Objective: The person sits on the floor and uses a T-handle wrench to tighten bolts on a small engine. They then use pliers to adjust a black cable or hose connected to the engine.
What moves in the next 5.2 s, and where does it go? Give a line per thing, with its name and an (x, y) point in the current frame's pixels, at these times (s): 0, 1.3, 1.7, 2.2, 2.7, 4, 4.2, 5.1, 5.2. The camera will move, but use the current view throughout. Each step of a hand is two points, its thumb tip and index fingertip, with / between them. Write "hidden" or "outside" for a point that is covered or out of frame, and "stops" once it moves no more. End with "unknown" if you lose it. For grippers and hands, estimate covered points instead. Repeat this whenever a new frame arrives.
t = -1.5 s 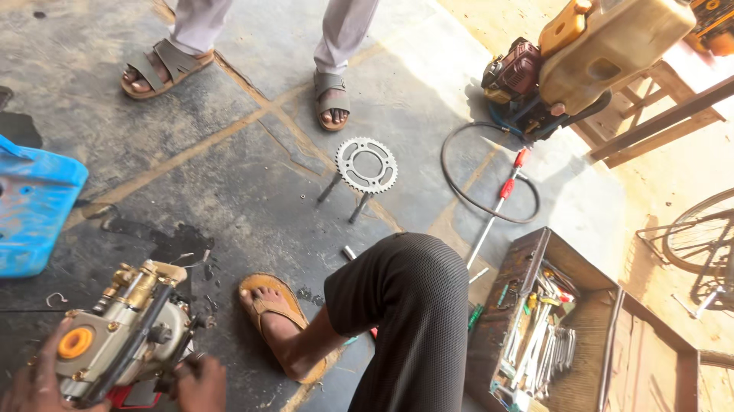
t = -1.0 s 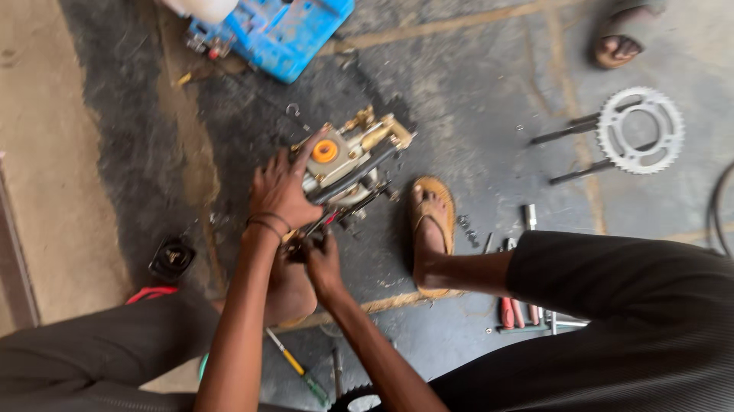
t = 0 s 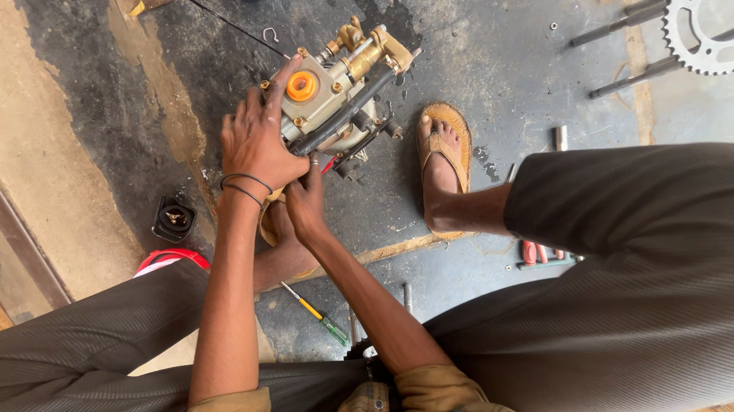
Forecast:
small engine with orange cap: (333, 103) (329, 107) (330, 107) (328, 106) (323, 111) (326, 113) (327, 119) (338, 107) (331, 106)
small metal wrench: hidden (311, 165) (324, 161) (341, 156) (359, 151) (348, 151) (417, 129) hidden hidden
left hand: (307, 159)/(292, 59) (298, 154)/(284, 69) (300, 155)/(283, 69) (297, 155)/(284, 68) (291, 156)/(273, 70) (295, 157)/(274, 79) (294, 158)/(276, 84) (304, 157)/(296, 68) (304, 159)/(308, 71)
right hand: (288, 172)/(300, 145) (298, 178)/(302, 173) (290, 170)/(299, 149) (285, 157)/(285, 151) (348, 165)/(339, 167) (358, 152)/(347, 157) (393, 142)/(390, 141) (298, 173)/(306, 158) (299, 178)/(303, 160)

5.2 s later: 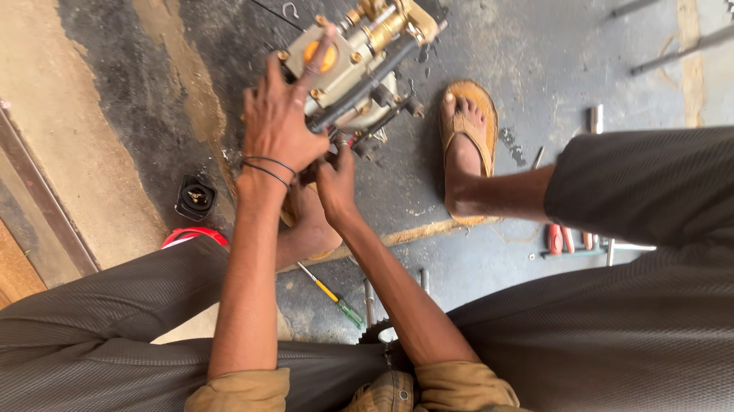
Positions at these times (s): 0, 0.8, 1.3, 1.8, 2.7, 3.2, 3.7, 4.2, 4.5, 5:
small engine with orange cap: (350, 74) (343, 74) (356, 98) (353, 96) (349, 83) (349, 83) (353, 76) stops
small metal wrench: hidden (337, 142) (462, 99) (344, 135) (349, 133) (382, 110) (375, 113) (341, 138) (334, 139) (348, 138)
left hand: (322, 132)/(325, 35) (326, 132)/(331, 42) (321, 126)/(306, 66) (324, 119)/(301, 76) (331, 121)/(303, 48) (326, 123)/(306, 38) (327, 119)/(313, 33) (335, 119)/(312, 35) stops
right hand: (318, 154)/(322, 137) (332, 150)/(327, 145) (444, 115)/(434, 118) (334, 145)/(340, 132) (345, 141)/(347, 131) (404, 93)/(411, 75) (377, 116)/(375, 118) (333, 149)/(338, 136) (331, 145)/(349, 119) (325, 141)/(344, 112)

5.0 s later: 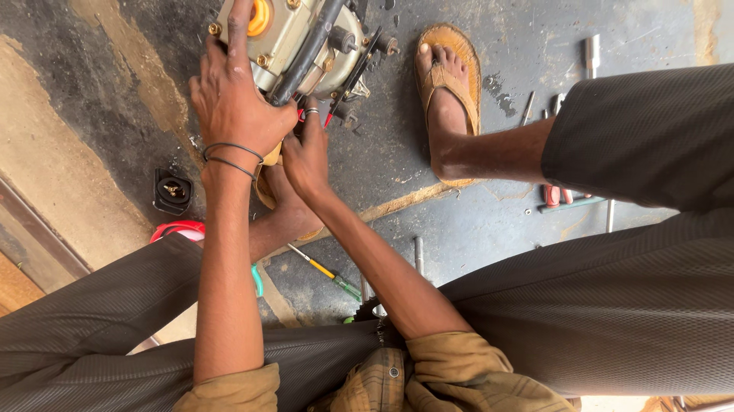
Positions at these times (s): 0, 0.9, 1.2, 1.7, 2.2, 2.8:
small metal wrench: (310, 115) (338, 111) (300, 114) hidden hidden (341, 90)
left hand: (289, 96)/outside (284, 110)/(239, 11) (283, 105)/(238, 15) (288, 107)/(239, 9) stops
right hand: (285, 121)/(303, 86) (345, 109)/(347, 104) (290, 136)/(296, 114) (291, 138)/(297, 108) (281, 124)/(288, 96) (358, 85)/(362, 90)

